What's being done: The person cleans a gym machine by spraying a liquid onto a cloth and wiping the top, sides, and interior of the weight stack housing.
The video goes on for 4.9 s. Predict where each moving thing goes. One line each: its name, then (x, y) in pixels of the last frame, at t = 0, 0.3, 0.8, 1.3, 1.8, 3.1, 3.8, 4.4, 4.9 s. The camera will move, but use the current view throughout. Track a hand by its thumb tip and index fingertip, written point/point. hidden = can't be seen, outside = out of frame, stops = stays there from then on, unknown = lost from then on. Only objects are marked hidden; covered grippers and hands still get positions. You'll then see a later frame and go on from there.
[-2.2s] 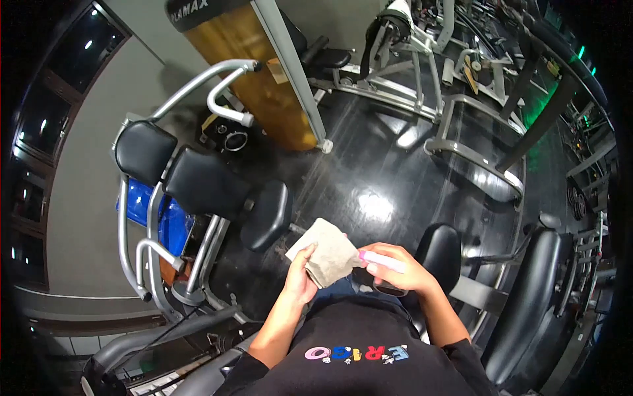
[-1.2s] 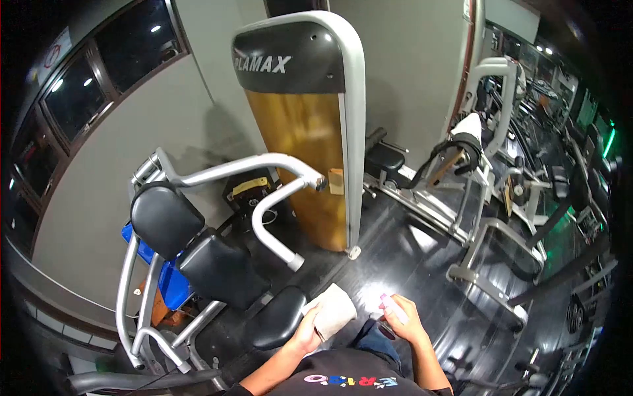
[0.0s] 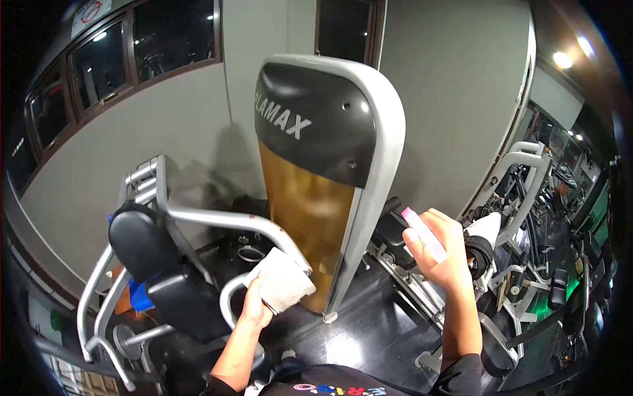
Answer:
folded beige cleaning cloth: (283, 280) (286, 266) (281, 263) (250, 170) (320, 119) (342, 209) (295, 239) (255, 228) (266, 232)
clear spray bottle with pink nozzle: (425, 243) (380, 200) (358, 183) (384, 237) (389, 264) (378, 293) (387, 291) (407, 224) (389, 90)
left hand: (258, 273)/(276, 266) (266, 253)/(283, 252) (262, 254)/(279, 252) (231, 168)/(243, 161) (338, 132)/(335, 103) (343, 221)/(358, 207) (271, 232)/(289, 224) (230, 227)/(244, 214) (248, 225)/(262, 221)
right hand: (405, 235)/(418, 234) (362, 190)/(375, 193) (338, 172)/(356, 177) (374, 224)/(380, 229) (380, 254)/(382, 258) (366, 290)/(370, 290) (386, 279)/(374, 285) (399, 238)/(388, 223) (363, 87)/(389, 94)

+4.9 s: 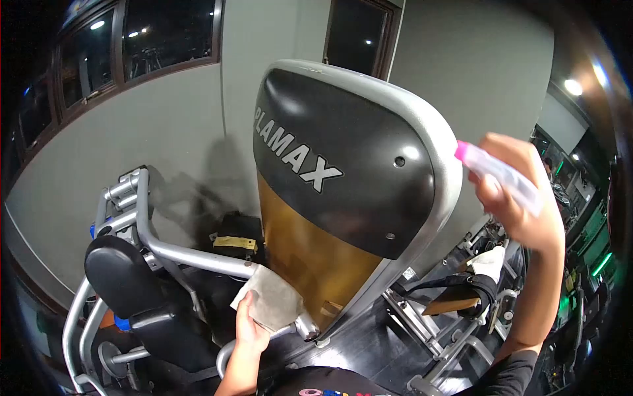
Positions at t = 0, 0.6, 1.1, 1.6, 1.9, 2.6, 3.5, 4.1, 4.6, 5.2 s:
folded beige cleaning cloth: (270, 299) (274, 306) (272, 306) (266, 272) (242, 201) (333, 100) (343, 155) (213, 178) (275, 65) (329, 107)
clear spray bottle with pink nozzle: (500, 186) (454, 131) (456, 149) (432, 269) (425, 276) (423, 278) (413, 279) (408, 279) (399, 269) (396, 267)
left hand: (247, 293)/(263, 282) (256, 303)/(272, 291) (250, 301)/(268, 290) (233, 266)/(252, 252) (209, 199)/(221, 181) (355, 117)/(347, 84) (332, 191)/(361, 161) (196, 169)/(214, 160) (275, 64)/(268, 66) (368, 142)/(367, 98)
right hand: (478, 182)/(484, 177) (393, 101)/(430, 123) (418, 115)/(435, 138) (440, 266)/(424, 261) (432, 270)/(420, 267) (434, 266)/(415, 267) (435, 265)/(412, 268) (420, 267)/(406, 269) (401, 261)/(392, 262) (402, 259)/(391, 261)

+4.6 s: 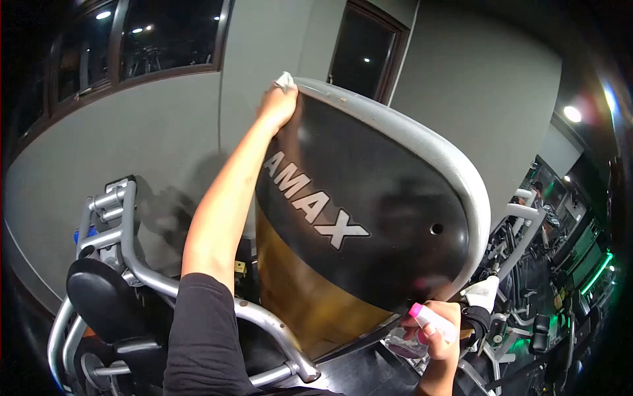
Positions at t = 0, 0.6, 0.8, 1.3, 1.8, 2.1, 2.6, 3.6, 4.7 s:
folded beige cleaning cloth: (285, 83) (362, 153) (363, 163) (364, 180) (358, 312) (363, 356) (344, 329) (371, 265) (251, 272)
clear spray bottle with pink nozzle: (419, 332) (417, 330) (415, 331) (415, 332) (418, 348) (430, 355) (420, 346) (429, 332) (420, 341)
left hand: (286, 82)/(277, 82) (404, 202)/(409, 148) (403, 213)/(409, 158) (394, 243)/(412, 192) (368, 354)/(388, 325) (358, 321)/(377, 328) (329, 304)/(353, 309) (395, 297)/(413, 269) (232, 242)/(252, 240)
right hand: (424, 328)/(410, 322) (426, 326)/(409, 321) (426, 326)/(408, 324) (428, 326)/(410, 321) (439, 347)/(419, 334) (409, 357)/(414, 342) (398, 344)/(410, 335) (458, 324)/(428, 317) (435, 339)/(416, 331)

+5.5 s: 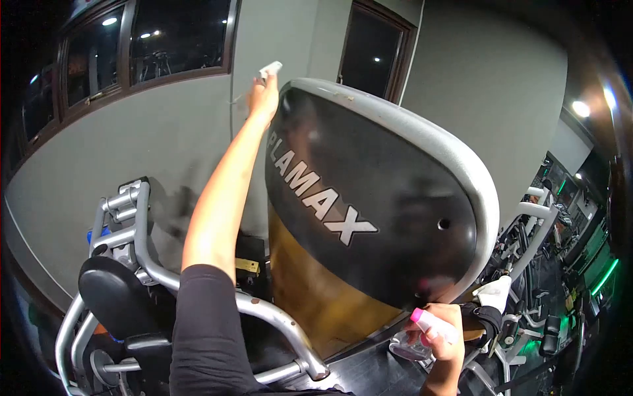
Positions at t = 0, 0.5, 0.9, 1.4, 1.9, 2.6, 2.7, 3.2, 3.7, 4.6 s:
folded beige cleaning cloth: (269, 71) (279, 113) (243, 145) (258, 126) (283, 128) (322, 230) (328, 248) (328, 287) (370, 365) (370, 224)
clear spray bottle with pink nozzle: (421, 336) (418, 332) (415, 333) (415, 331) (414, 331) (416, 338) (410, 342) (418, 345) (442, 354) (478, 343)
left hand: (272, 73)/(268, 77) (277, 119)/(278, 108) (219, 133)/(240, 127) (261, 129)/(271, 135) (289, 140)/(281, 122) (339, 257)/(340, 221) (346, 281)/(348, 250) (332, 310)/(330, 267) (370, 355)/(378, 350) (372, 234)/(377, 211)
right hand: (426, 335)/(412, 328) (428, 332)/(412, 327) (428, 324)/(417, 329) (431, 330)/(416, 328) (425, 330)/(410, 327) (404, 340)/(407, 329) (381, 347)/(402, 327) (396, 335)/(418, 327) (440, 340)/(442, 337) (485, 337)/(474, 329)

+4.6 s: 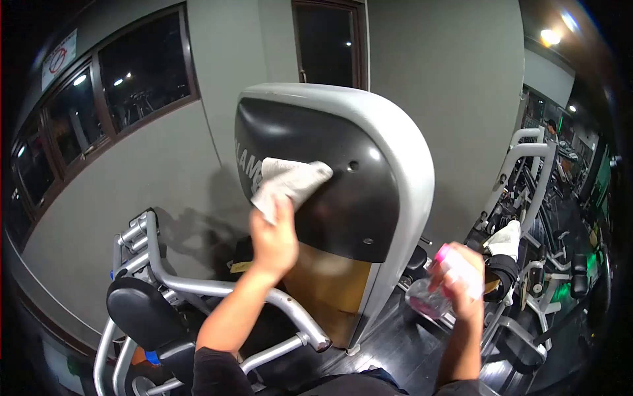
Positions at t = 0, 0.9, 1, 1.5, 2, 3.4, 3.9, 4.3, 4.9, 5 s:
folded beige cleaning cloth: (287, 185) (288, 70) (321, 62) (414, 167) (419, 188) (420, 127) (397, 284) (371, 377) (385, 344) (370, 333)
clear spray bottle with pink nozzle: (443, 285) (497, 216) (498, 219) (491, 245) (480, 258) (475, 304) (469, 331) (470, 304) (448, 306) (449, 308)
left hand: (284, 192)/(295, 174) (301, 20)/(292, 39) (338, 20)/(316, 35) (421, 198)/(440, 169) (432, 212)/(443, 199) (424, 157)/(436, 137) (408, 301)/(413, 285) (358, 373)/(365, 364) (361, 353)/(364, 332) (353, 347)/(346, 323)
right hand: (446, 276)/(438, 270) (480, 199)/(477, 212) (483, 205)/(480, 217) (482, 236)/(481, 242) (475, 249)/(471, 255) (464, 298)/(462, 302) (473, 321)/(454, 320) (473, 299)/(457, 297) (442, 308)/(439, 306) (443, 309)/(440, 308)

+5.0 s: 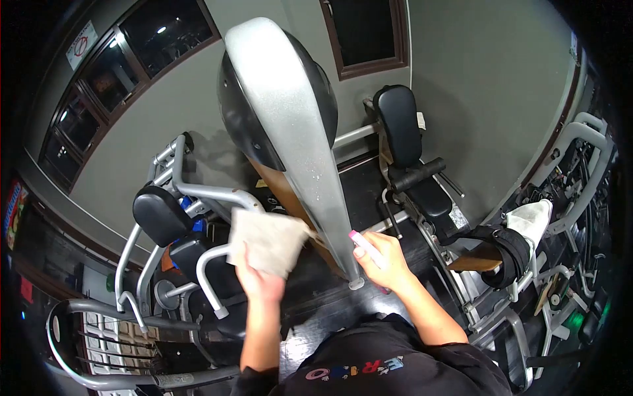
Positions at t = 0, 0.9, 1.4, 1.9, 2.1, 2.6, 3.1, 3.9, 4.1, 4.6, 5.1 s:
folded beige cleaning cloth: (267, 242) (342, 255) (276, 201) (294, 107) (344, 188) (366, 229) (283, 236) (347, 271) (340, 281) (331, 292) (327, 306)
clear spray bottle with pink nozzle: (371, 254) (405, 267) (397, 263) (401, 265) (401, 267) (425, 268) (402, 270) (388, 280) (379, 284) (375, 299) (362, 289)
left hand: (235, 244)/(249, 224) (349, 270)/(356, 250) (239, 207)/(245, 187) (319, 139)/(339, 124) (351, 205)/(351, 198) (367, 237)/(373, 226) (255, 240)/(261, 223) (342, 267)/(340, 258) (332, 273)/(340, 272) (317, 283)/(332, 281) (315, 294)/(329, 295)
right hand: (353, 250)/(366, 251) (388, 261)/(394, 259) (382, 266)/(389, 262) (387, 267)/(392, 263) (388, 269)/(394, 265) (412, 263)/(414, 263) (387, 267)/(391, 266) (372, 278)/(379, 278) (363, 283)/(371, 283) (363, 291)/(366, 290) (353, 285)/(361, 287)

